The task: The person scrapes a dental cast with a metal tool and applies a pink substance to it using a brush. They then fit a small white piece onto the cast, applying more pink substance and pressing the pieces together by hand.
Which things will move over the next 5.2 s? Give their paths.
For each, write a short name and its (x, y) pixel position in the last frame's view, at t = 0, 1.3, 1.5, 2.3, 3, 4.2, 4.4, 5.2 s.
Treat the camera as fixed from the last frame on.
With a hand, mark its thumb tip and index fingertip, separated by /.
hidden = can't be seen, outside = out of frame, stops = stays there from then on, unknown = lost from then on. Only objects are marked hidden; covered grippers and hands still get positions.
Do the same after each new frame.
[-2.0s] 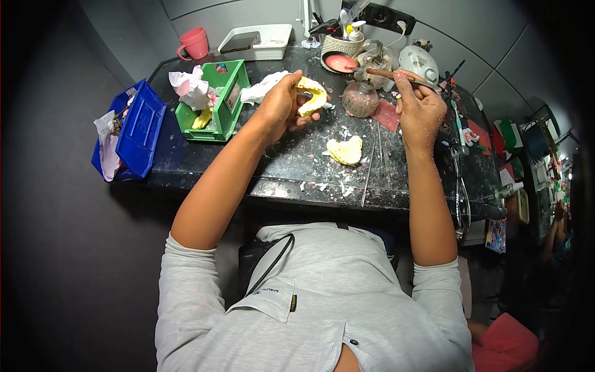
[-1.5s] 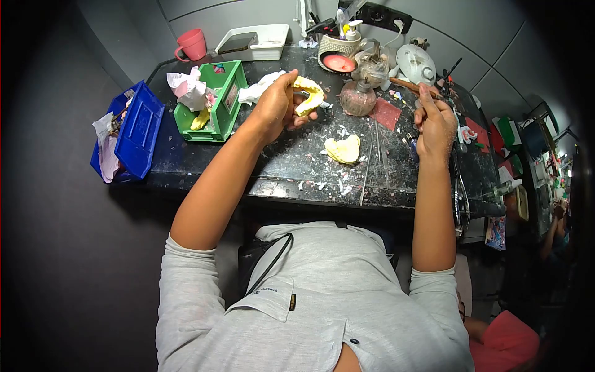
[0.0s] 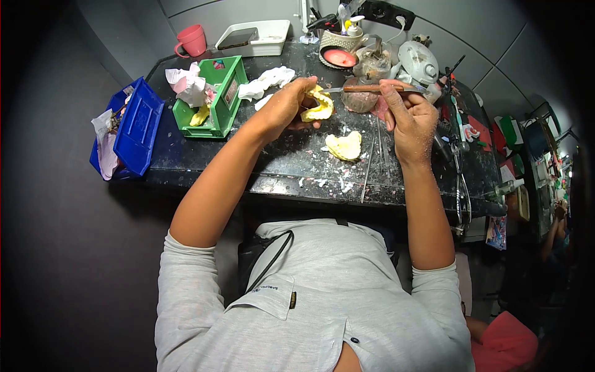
wooden-handled metal wax knife: (370, 88) (409, 82) (380, 85) (369, 86) (386, 69) (390, 84) (372, 86) (371, 88)
right hand: (385, 88)/(381, 83) (422, 83)/(418, 87) (398, 85)/(395, 81) (382, 87)/(380, 81) (395, 70)/(395, 66) (408, 85)/(404, 82) (390, 86)/(387, 82) (387, 89)/(384, 84)

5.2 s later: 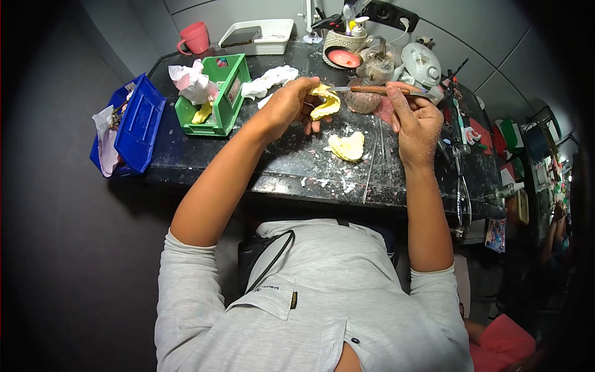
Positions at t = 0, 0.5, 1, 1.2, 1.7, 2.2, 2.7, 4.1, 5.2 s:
yellow horseshoe-shaped dental cast: (326, 101) (326, 100) (327, 101) (327, 101) (327, 103) (328, 103) (330, 106) (336, 112) (348, 121)
wooden-handled metal wax knife: (376, 89) (394, 74) (406, 76) (419, 89) (378, 90) (379, 92) (419, 92) hidden (421, 116)
left hand: (314, 79)/(331, 104) (313, 78)/(332, 105) (313, 78)/(331, 102) (313, 78)/(331, 103) (314, 79)/(332, 104) (315, 79)/(332, 105) (318, 82)/(336, 111) (322, 84)/(342, 115) (341, 99)/(357, 121)
right hand: (392, 91)/(389, 86) (401, 79)/(403, 74) (415, 79)/(414, 75) (432, 92)/(429, 92) (394, 92)/(390, 84) (393, 92)/(389, 86) (434, 93)/(430, 94) (388, 101)/(389, 102) (352, 128)/(359, 114)

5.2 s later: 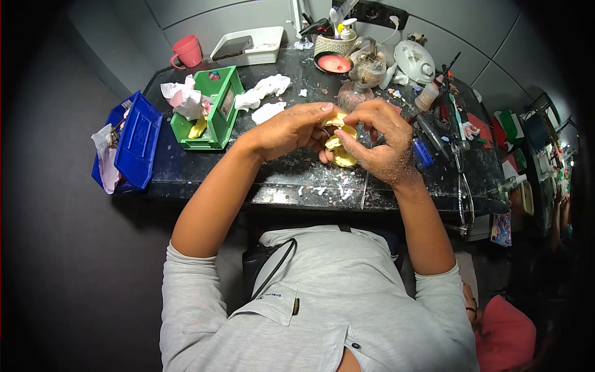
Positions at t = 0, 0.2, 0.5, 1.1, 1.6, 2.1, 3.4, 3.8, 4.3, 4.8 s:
yellow horseshoe-shaped dental cast: (339, 128) (341, 130) (343, 136) (345, 139) (344, 139) (344, 140) (345, 139) (343, 134) stops
left hand: (330, 106)/(349, 126) (331, 105)/(351, 127) (330, 104)/(350, 134) (330, 103)/(350, 137) (329, 104)/(351, 135) (329, 106)/(353, 138) (329, 104)/(353, 134) (326, 105)/(352, 129) (322, 104)/(351, 122) (324, 103)/(352, 118)
right hand: (344, 135)/(350, 121) (343, 137)/(350, 121) (340, 134)/(345, 122) (339, 134)/(345, 123) (339, 134)/(344, 124) (338, 136)/(343, 126) (340, 137)/(345, 124) (339, 142)/(350, 123) (340, 144)/(351, 126) (334, 150)/(349, 122)

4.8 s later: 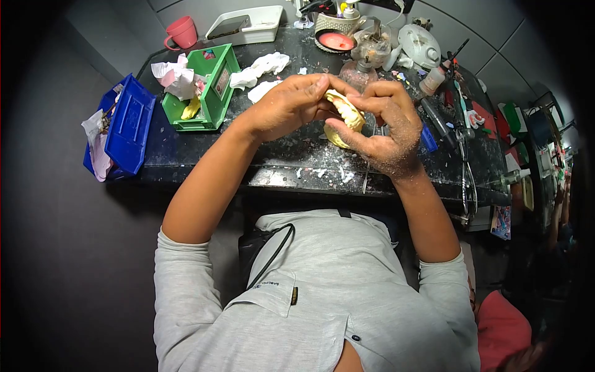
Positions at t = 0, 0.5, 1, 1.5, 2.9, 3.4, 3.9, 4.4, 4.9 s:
yellow horseshoe-shaped dental cast: (346, 111) (339, 110) (337, 111) (336, 111) (345, 96) (345, 101) (345, 100) (328, 101) (323, 108)
left hand: (326, 78)/(356, 96) (322, 105)/(350, 89) (324, 107)/(346, 99) (318, 110)/(345, 100) (319, 86)/(339, 90) (336, 95)/(340, 93) (337, 93)/(341, 88) (331, 93)/(337, 86) (328, 99)/(336, 91)
right hand: (336, 129)/(353, 100) (325, 131)/(348, 107) (325, 132)/(346, 108) (324, 131)/(346, 108) (345, 102)/(352, 85) (353, 95)/(350, 89) (355, 92)/(349, 87) (348, 105)/(346, 102) (343, 116)/(342, 111)

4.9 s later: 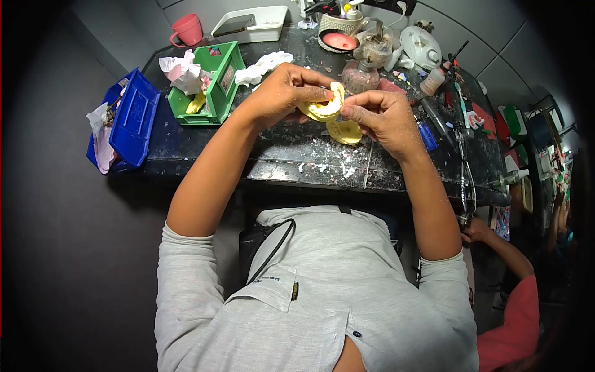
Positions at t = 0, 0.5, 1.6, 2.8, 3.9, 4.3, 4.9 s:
yellow horseshoe-shaped dental cast: (325, 104) (326, 105) (315, 56) (311, 58) (310, 77) stops
wooden-handled metal wax knife: hidden hidden (420, 85) (420, 60) (376, 66) stops
left hand: (331, 95)/(338, 89) (330, 96)/(338, 90) (308, 64)/(311, 42) (292, 38)/(312, 50) (306, 46)/(317, 76) stops
right hand: (345, 112)/(344, 108) (343, 111)/(342, 108) (414, 86)/(422, 82) (426, 60)/(421, 62) (388, 67)/(383, 61) stops

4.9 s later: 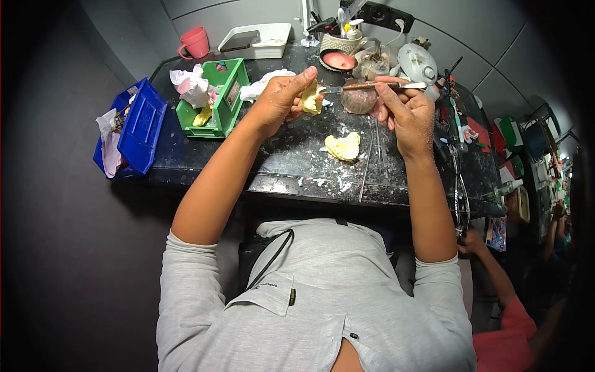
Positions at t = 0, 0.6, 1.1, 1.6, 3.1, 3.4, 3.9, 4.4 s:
wooden-handled metal wax knife: (370, 86) (369, 88) (379, 86) (415, 82) (367, 89) (366, 90) (371, 88) (416, 83)
left hand: (309, 70)/(318, 96) (311, 71)/(319, 98) (310, 70)/(318, 97) (307, 66)/(318, 93) (311, 70)/(319, 97) (312, 68)/(318, 97) (311, 69)/(317, 97) (298, 59)/(313, 89)
right hand: (379, 88)/(375, 81) (377, 90)/(374, 83) (388, 89)/(384, 84) (417, 82)/(417, 81) (372, 92)/(371, 85) (371, 93)/(370, 86) (377, 93)/(376, 86) (416, 82)/(416, 81)

